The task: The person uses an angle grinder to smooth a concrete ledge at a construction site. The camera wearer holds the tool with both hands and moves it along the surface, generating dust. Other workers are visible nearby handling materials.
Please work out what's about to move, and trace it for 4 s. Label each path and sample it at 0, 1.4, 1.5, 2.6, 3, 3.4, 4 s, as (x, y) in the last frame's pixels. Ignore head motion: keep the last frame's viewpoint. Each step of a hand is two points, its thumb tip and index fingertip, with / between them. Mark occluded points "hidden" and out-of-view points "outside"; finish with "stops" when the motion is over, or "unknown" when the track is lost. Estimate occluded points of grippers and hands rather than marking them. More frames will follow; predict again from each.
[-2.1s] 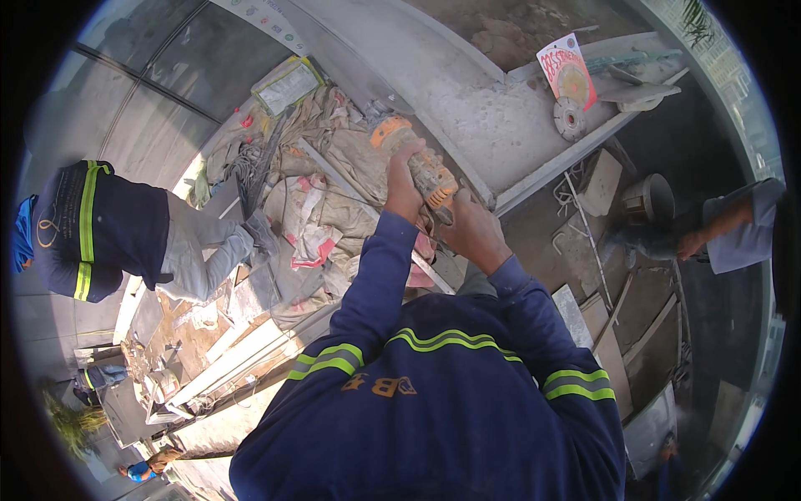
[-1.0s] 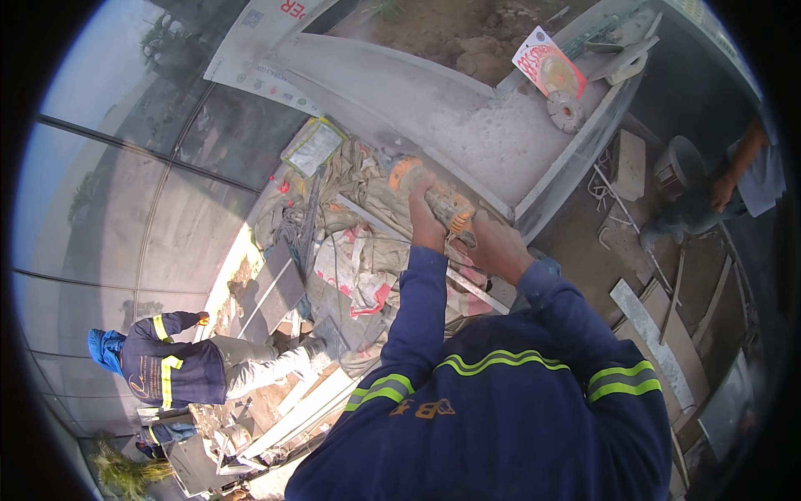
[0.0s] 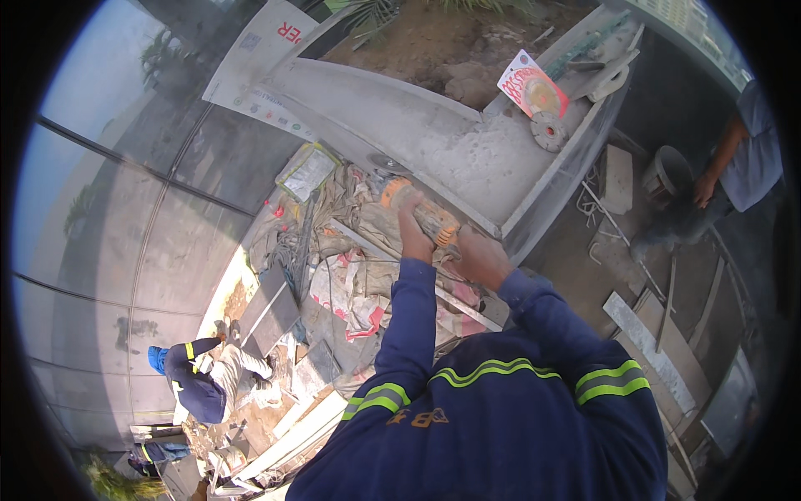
right hand: (462, 258)/(466, 241) (464, 260)/(468, 243) (460, 262)/(469, 244) (448, 263)/(468, 242) (473, 271)/(475, 252) (472, 267)/(474, 249) (461, 267)/(475, 249)

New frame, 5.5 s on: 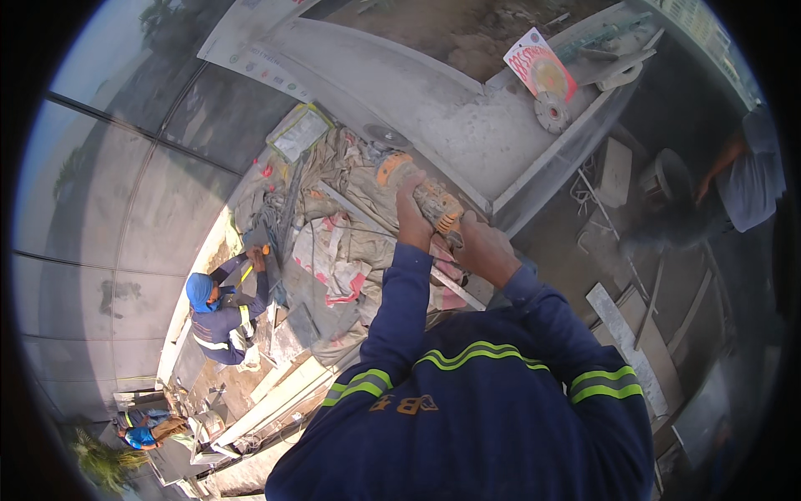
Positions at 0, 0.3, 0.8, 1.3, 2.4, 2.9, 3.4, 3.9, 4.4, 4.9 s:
right hand: (459, 246)/(470, 229) (455, 241)/(467, 225) (460, 239)/(465, 222) (461, 245)/(469, 226) (446, 244)/(466, 228) (436, 238)/(462, 220) (460, 246)/(473, 231) (436, 239)/(462, 220) (466, 248)/(468, 234) (459, 244)/(470, 229)

